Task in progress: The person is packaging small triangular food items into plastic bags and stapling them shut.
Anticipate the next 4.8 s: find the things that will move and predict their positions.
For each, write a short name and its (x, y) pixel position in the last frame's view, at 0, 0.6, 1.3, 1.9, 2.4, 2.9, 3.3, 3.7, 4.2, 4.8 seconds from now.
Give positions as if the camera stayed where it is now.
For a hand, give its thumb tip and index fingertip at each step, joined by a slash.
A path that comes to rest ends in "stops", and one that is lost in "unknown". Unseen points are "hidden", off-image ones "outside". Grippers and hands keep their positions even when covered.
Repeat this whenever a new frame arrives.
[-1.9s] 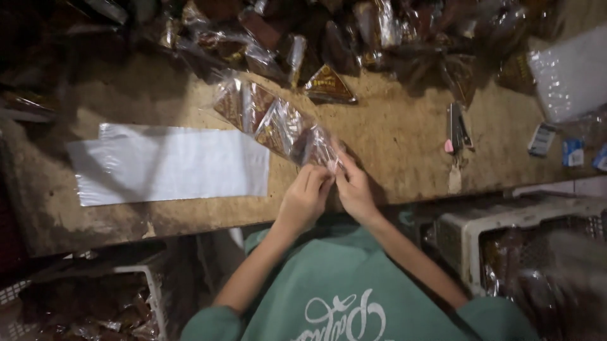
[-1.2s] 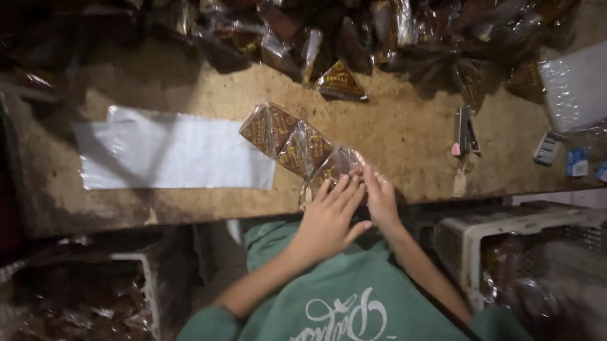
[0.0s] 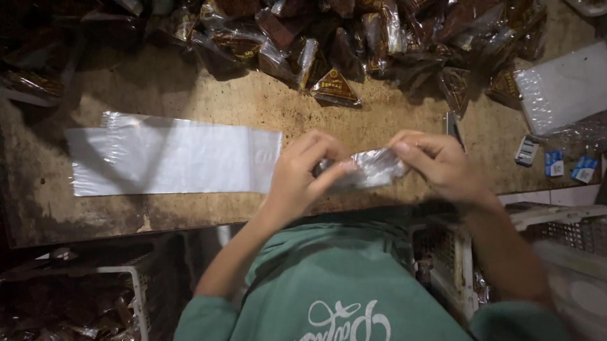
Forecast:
metal stapler with pink tip: (451, 126) (451, 126) (451, 126) (447, 126) (436, 162) (494, 146) (440, 133) (451, 138) stops
clear bag of triangular snacks: (349, 170) (387, 167) (385, 178) (378, 168) (379, 160) (390, 168) (387, 168) (387, 190) (586, 281) hidden
left hand: (354, 167)/(351, 152) (398, 158)/(392, 161) (392, 160)/(391, 156) (394, 162)/(375, 165) (397, 167)/(387, 163) (408, 196)/(416, 158) (384, 190)/(387, 149) (382, 211)/(401, 207) (298, 160)/(269, 133) (260, 143)/(256, 146)
right hand: (397, 153)/(390, 166) (426, 149)/(435, 141) (394, 159)/(384, 179) (449, 123)/(440, 123) (477, 193)/(420, 159) (539, 153)/(473, 142) (455, 134)/(445, 132) (390, 222)/(396, 181) (540, 299)/(556, 297) (565, 207)/(579, 201)

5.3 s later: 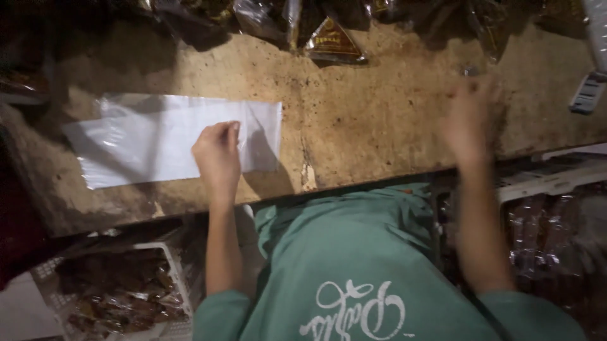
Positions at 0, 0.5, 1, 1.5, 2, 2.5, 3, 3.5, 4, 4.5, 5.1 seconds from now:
clear plastic bag: (185, 139) (188, 132) (218, 109) (228, 107) (237, 113) (249, 111) (251, 106) (248, 106) (256, 100) (257, 81) (275, 95)
wrapped brown triangular snack: (333, 44) (333, 44) (321, 56) (318, 67) (318, 67) (318, 67) (310, 64) (313, 124) (306, 121) hidden hidden
wrapped brown triangular snack: hidden outside (383, 62) (326, 142) (348, 122) (321, 127) (330, 127) hidden hidden hidden hidden
wrapped brown triangular snack: hidden hidden hidden (407, 78) (407, 78) (407, 78) (406, 81) (349, 99) (334, 130) hidden hidden
left hand: (235, 126)/(237, 126) (280, 110)/(269, 122) (344, 88)/(327, 64) (316, 145)/(331, 128) (310, 152)/(289, 143) (300, 157)/(298, 155) (324, 101)/(333, 79) (333, 133)/(296, 88) (340, 163)/(323, 111) (290, 139)/(298, 131) (304, 81)/(284, 71)
right hand: (441, 112)/(457, 91) outside (386, 77)/(392, 51) (331, 160)/(329, 130) (347, 142)/(351, 101) (328, 139)/(325, 123) (359, 101)/(395, 70) (342, 121)/(366, 77) (328, 153)/(342, 114) (324, 136)/(315, 127) (331, 135)/(335, 117)

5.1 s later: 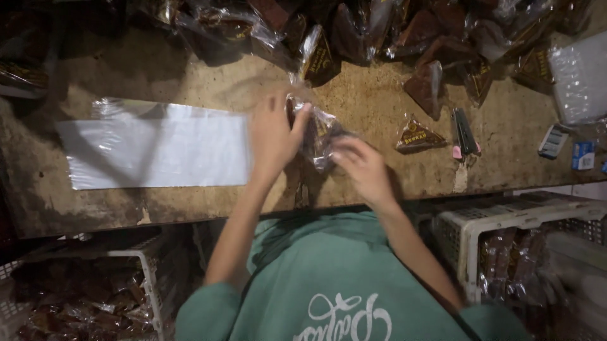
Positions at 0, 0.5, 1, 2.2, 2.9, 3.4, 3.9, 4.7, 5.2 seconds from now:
clear plastic bag: (280, 116) (278, 113) (272, 103) (274, 112) (272, 110) (265, 107) (267, 114) (280, 112) (259, 99)
wrapped brown triangular snack: (417, 136) (410, 135) (437, 80) (437, 80) (432, 82) (344, 105) (394, 111) (347, 147) (301, 131)
wrapped brown triangular snack: (425, 90) (425, 90) (382, 119) (328, 141) (316, 147) hidden hidden hidden hidden
wrapped brown triangular snack: (316, 56) (316, 56) (316, 56) (316, 56) (314, 52) (322, 97) hidden hidden hidden
left hand: (311, 106)/(292, 95) (325, 127)/(312, 98) (313, 150)/(321, 111) (335, 175)/(333, 173) (290, 78)/(305, 40) (343, 162)/(332, 123) (314, 80)/(323, 68) (347, 171)/(336, 134) (305, 166)/(297, 147)
right hand: (331, 157)/(335, 141) (400, 126)/(418, 122) (357, 124)/(372, 90) (337, 166)/(341, 136) (414, 92)/(404, 67) (338, 117)/(344, 93) (389, 126)/(383, 105) (335, 155)/(360, 125) (323, 142)/(312, 117)

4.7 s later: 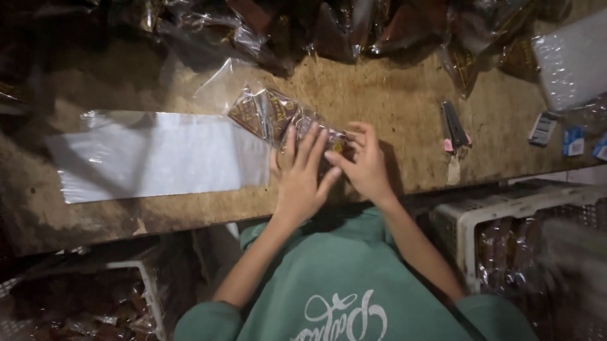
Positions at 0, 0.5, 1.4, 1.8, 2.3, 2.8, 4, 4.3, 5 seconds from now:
clear plastic bag: (270, 114) (249, 101) (237, 90) (237, 91) (240, 90) (243, 95) (273, 148) (330, 175) (324, 168)
wrapped brown triangular snack: (339, 145) (291, 131) (264, 114) (262, 116) (266, 114) (270, 119) (289, 147) hidden hidden
wrapped brown triangular snack: hidden hidden (307, 74) (307, 74) (303, 77) (333, 148) (320, 161) hidden hidden
left hand: (340, 169)/(327, 133) (299, 166)/(289, 148) (269, 147)/(274, 143) (276, 146)/(279, 144) (278, 153)/(278, 137) (281, 158)/(283, 155) (347, 210)/(347, 180) (351, 204)/(357, 163) (330, 183)/(322, 177)
right hand: (328, 154)/(351, 123) (315, 142)/(303, 117) (354, 17)/outside (338, 38)/outside (313, 52)/(334, 31) (338, 163)/(324, 125) (343, 149)/(325, 142) (420, 204)/(408, 166) (407, 177)/(403, 157)

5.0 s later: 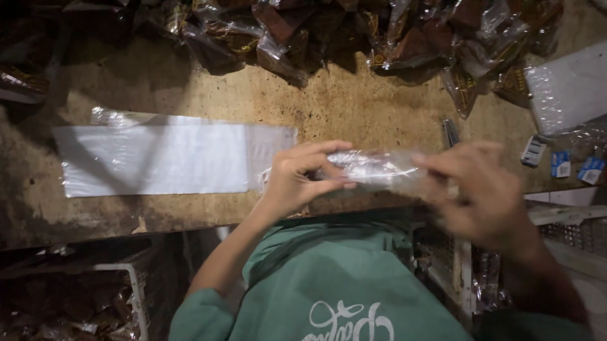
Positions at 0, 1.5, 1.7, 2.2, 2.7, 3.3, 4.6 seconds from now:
metal stapler with pink tip: (450, 133) (450, 133) (460, 138) (526, 143) (490, 164) (468, 118) (459, 118)
clear plastic bag: (346, 170) (416, 181) (413, 177) (403, 166) (406, 161) (395, 148) hidden
left hand: (351, 185)/(343, 179) (438, 178)/(441, 154) (436, 202)/(432, 170) (424, 172)/(422, 161) (425, 182)/(434, 168) (359, 175)/(377, 128) (288, 161)/(278, 161)
right hand: (425, 183)/(423, 163) (422, 148)/(396, 146) (440, 138)/(466, 124) (531, 127)/(519, 133) (536, 181)/(479, 151) (411, 148)/(430, 122) (543, 188)/(570, 193)

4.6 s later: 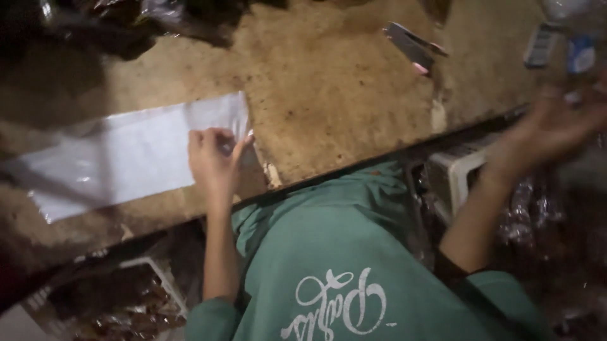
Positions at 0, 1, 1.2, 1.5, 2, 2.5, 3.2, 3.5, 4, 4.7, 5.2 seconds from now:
clear plastic bag: (161, 150) (163, 113) (162, 117) (154, 112) (162, 109) (175, 102) (171, 102) (179, 108) (179, 108) (178, 103) (177, 112)
wrapped brown triangular snack: hidden hidden (313, 81) (296, 109) (319, 43) (311, 95) (255, 108) (261, 116) hidden hidden hidden
wrapped brown triangular snack: hidden hidden (273, 29) (258, 25) (258, 25) (258, 25) (258, 25) (251, 16) (268, 72) (260, 124) hidden
wrapped brown triangular snack: hidden hidden outside (307, 19) (307, 19) (307, 19) (307, 19) (320, 12) (254, 68) (273, 114) (224, 113)
left hand: (240, 135)/(230, 138) (262, 128)/(252, 133) (290, 144)/(274, 130) (260, 143)/(257, 127) (246, 123)/(242, 129) (250, 141)/(244, 135) (272, 143)/(261, 143) (275, 47)/(258, 12) (275, 80)/(262, 37) (303, 146)/(257, 92) (270, 146)/(256, 97)
right hand: (552, 97)/(591, 96) outside (306, 2)/outside (297, 111)/(302, 72) (308, 54)/(308, 30) (303, 125)/(304, 82) (275, 123)/(277, 116) (321, 25)/outside (294, 68)/(289, 36) (292, 121)/(304, 84) (294, 130)/(280, 111)

